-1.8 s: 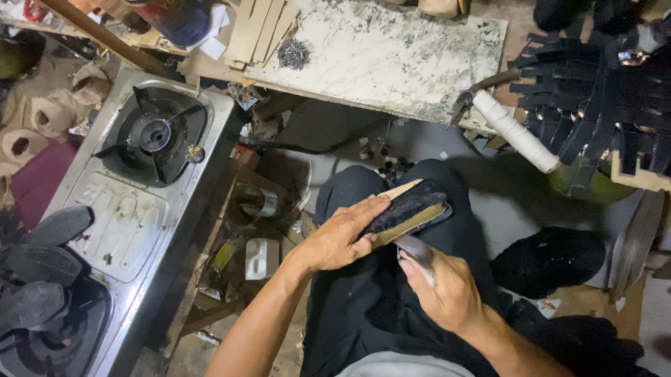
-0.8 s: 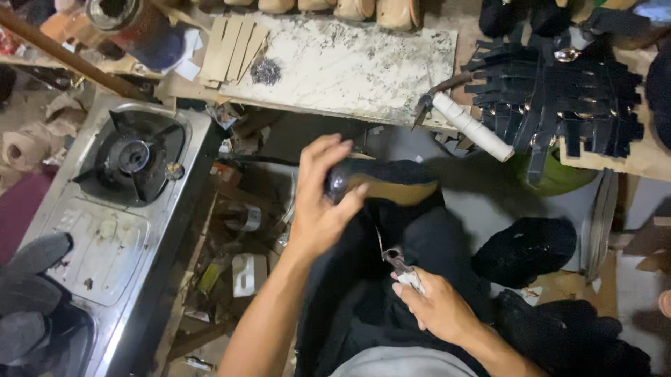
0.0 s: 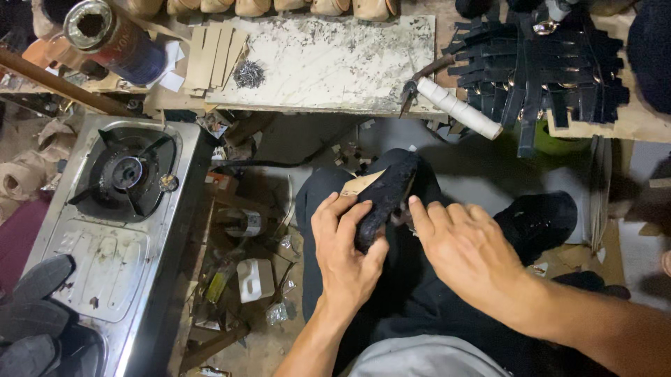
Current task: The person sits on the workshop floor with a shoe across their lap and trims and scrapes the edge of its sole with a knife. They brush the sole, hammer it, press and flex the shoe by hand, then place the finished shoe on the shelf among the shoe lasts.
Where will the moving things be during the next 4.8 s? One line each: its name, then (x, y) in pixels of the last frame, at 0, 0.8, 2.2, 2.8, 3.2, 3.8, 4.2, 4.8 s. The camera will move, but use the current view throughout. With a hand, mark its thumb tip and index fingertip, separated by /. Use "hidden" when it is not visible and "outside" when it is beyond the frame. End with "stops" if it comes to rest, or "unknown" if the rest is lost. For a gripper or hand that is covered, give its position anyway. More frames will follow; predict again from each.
black lace shoe on a wooden last: (382, 197) (375, 194) (375, 189) (384, 186) (386, 187) (384, 181) (384, 180) (370, 184)
pincers with white-wrapped handles: (408, 220) (392, 121) (382, 233) (392, 238) (404, 221) (391, 210) (416, 199) (404, 188)
left hand: (377, 234)/(365, 205) (351, 233)/(347, 200) (350, 232)/(354, 203) (364, 220)/(366, 191) (365, 220)/(367, 190) (363, 202)/(363, 172) (362, 199)/(362, 171) (352, 228)/(326, 184)
right hand: (437, 238)/(416, 198) (402, 127)/(409, 125) (390, 247)/(382, 219) (392, 244)/(384, 238) (415, 238)/(405, 207) (394, 216)/(403, 214) (403, 208)/(412, 205) (398, 192)/(413, 199)

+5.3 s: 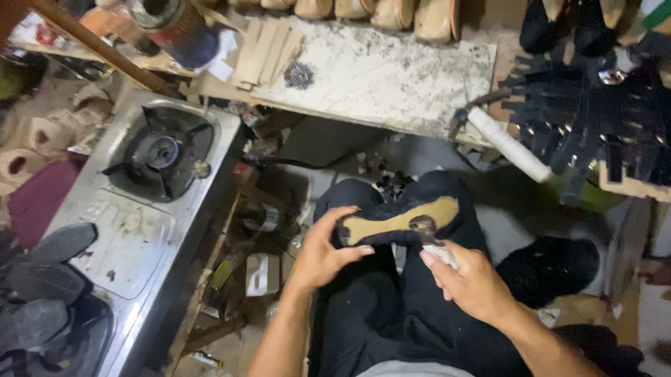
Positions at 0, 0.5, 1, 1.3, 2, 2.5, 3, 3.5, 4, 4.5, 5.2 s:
black lace shoe on a wooden last: (401, 222) (421, 284) (428, 297) (423, 294) (423, 294) (428, 300) (425, 300) (426, 304) (427, 316) stops
pincers with white-wrapped handles: (434, 245) (455, 278) (460, 264) (477, 268) (472, 271) (477, 282) (457, 285) (462, 285) (466, 295) (452, 299) (455, 300)
left hand: (368, 254)/(355, 212) (432, 273)/(424, 223) (444, 277)/(443, 220) (440, 271)/(436, 216) (438, 273)/(441, 227) (447, 270)/(447, 233) (441, 266)/(447, 238) (441, 275)/(448, 241) (438, 278)/(446, 252) (432, 278)/(443, 254) (432, 281)/(443, 255)
right hand: (428, 258)/(428, 256) (467, 297)/(450, 266) (497, 286)/(466, 251) (493, 289)/(467, 249) (487, 290)/(456, 250) (480, 300)/(475, 257) (460, 299)/(460, 260) (475, 308)/(469, 262) (469, 317)/(463, 267) (453, 314)/(456, 274) (456, 312)/(455, 282)

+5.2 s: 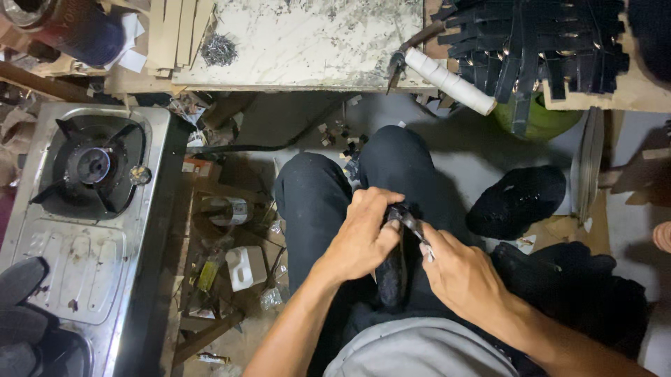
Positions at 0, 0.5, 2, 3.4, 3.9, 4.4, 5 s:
black lace shoe on a wooden last: (392, 260) (385, 256) (379, 246) (326, 191) (332, 196) (334, 201) (337, 203)
pincers with white-wrapped handles: (421, 241) (415, 243) (397, 229) (352, 214) (352, 232) (356, 245) (350, 255)
left hand: (394, 227)/(400, 199) (383, 224)/(397, 206) (351, 180)/(368, 190) (313, 207)/(310, 183) (319, 222)/(316, 197) (321, 230)/(322, 205) (324, 243)/(327, 218)
right hand: (424, 252)/(419, 224) (419, 257)/(413, 228) (393, 238)/(404, 234) (371, 227)/(350, 191) (364, 248)/(347, 211) (360, 257)/(350, 231) (357, 268)/(348, 241)

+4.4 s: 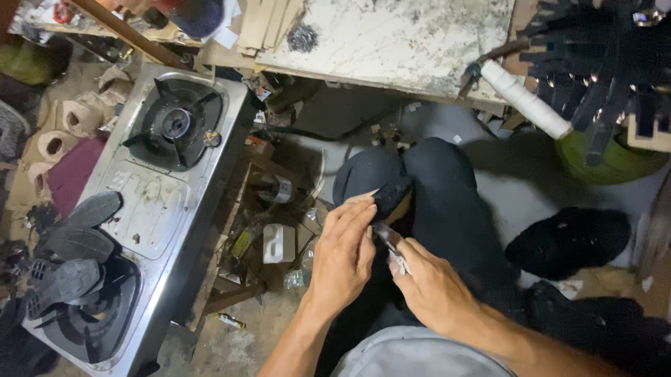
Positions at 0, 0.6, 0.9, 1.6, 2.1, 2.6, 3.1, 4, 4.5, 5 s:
black lace shoe on a wooden last: (384, 206) (386, 209) (384, 200) (413, 180) (414, 180) (415, 180) (416, 178) stops
pincers with white-wrapped handles: (396, 254) (387, 262) (423, 283) (454, 286) stops
hammer with white-wrapped handle: (514, 92) (514, 92) (514, 92) (509, 79) (436, 214) (443, 220) (416, 216) (408, 198) (453, 240) (397, 215)
left hand: (365, 232)/(371, 208) (364, 245)/(373, 221) (334, 212)/(345, 198) (382, 213)/(376, 179) (382, 214)/(374, 177) (384, 215)/(373, 175) (384, 214)/(371, 171) (388, 203)/(370, 162) (386, 202)/(370, 163) (389, 205)/(368, 168)
right hand: (396, 267)/(391, 239) (390, 277)/(386, 249) (425, 298)/(416, 267) (518, 102)/(532, 81) (432, 235)/(437, 226) (440, 238)/(443, 227) (434, 250)/(439, 209) (418, 224)/(418, 189) (433, 242)/(433, 204) (421, 239)/(418, 207)

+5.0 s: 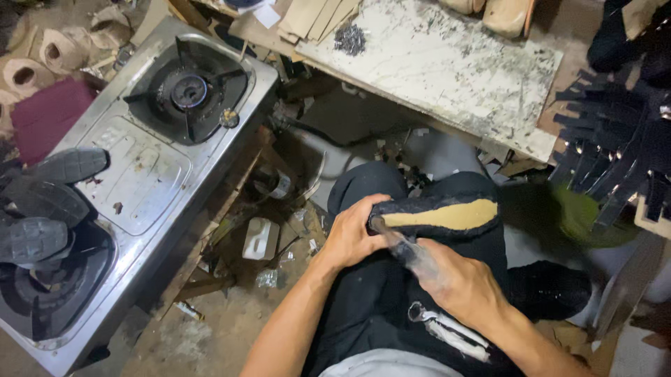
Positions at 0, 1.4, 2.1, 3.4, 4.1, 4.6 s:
black lace shoe on a wooden last: (434, 217) (444, 230) (450, 225) (388, 224) (387, 279) (444, 302)
pincers with white-wrapped handles: (447, 328) (447, 328) (447, 328) (447, 328) (459, 343) (515, 132)
hammer with white-wrapped handle: (417, 258) (534, 292) (634, 322) (502, 107) (514, 138) (514, 138)
left hand: (401, 241)/(386, 197) (407, 231)/(418, 203) (436, 257)/(442, 206) (362, 208)/(411, 223) (365, 274)/(379, 252) (456, 337)/(424, 268)
right hand: (427, 282)/(433, 251) (504, 286)/(504, 284) (572, 331)/(566, 320) (496, 137)/(507, 100) (461, 338)/(453, 305) (526, 118)/(533, 104)

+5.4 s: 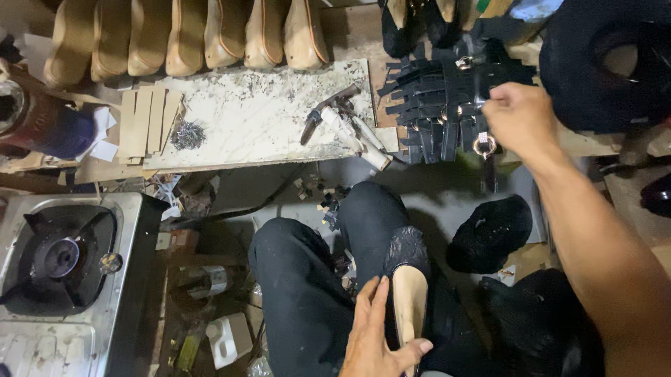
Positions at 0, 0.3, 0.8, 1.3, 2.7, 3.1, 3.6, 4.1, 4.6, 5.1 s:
black lace shoe on a wooden last: (408, 293) (409, 305) (409, 305) (409, 305) (360, 325) outside outside outside outside (395, 272)
black strap with gold ring buckle: (484, 145) (417, 219) (390, 291) (389, 312) (355, 352) outside hidden hidden hidden (385, 287)
left hand: (426, 344)/(381, 279) (408, 307)/(387, 262) (365, 291)/(373, 297) (376, 313)/(381, 322) (354, 338)/(357, 324) (343, 372)/(350, 376) outside outside outside/(328, 373) (358, 294)/(358, 292)
right hand: (484, 101)/(485, 89) (458, 193)/(464, 185) (460, 291)/(447, 292) (459, 326)/(453, 328) (403, 354)/(401, 348) outside outside outside outside (396, 294)/(391, 271)

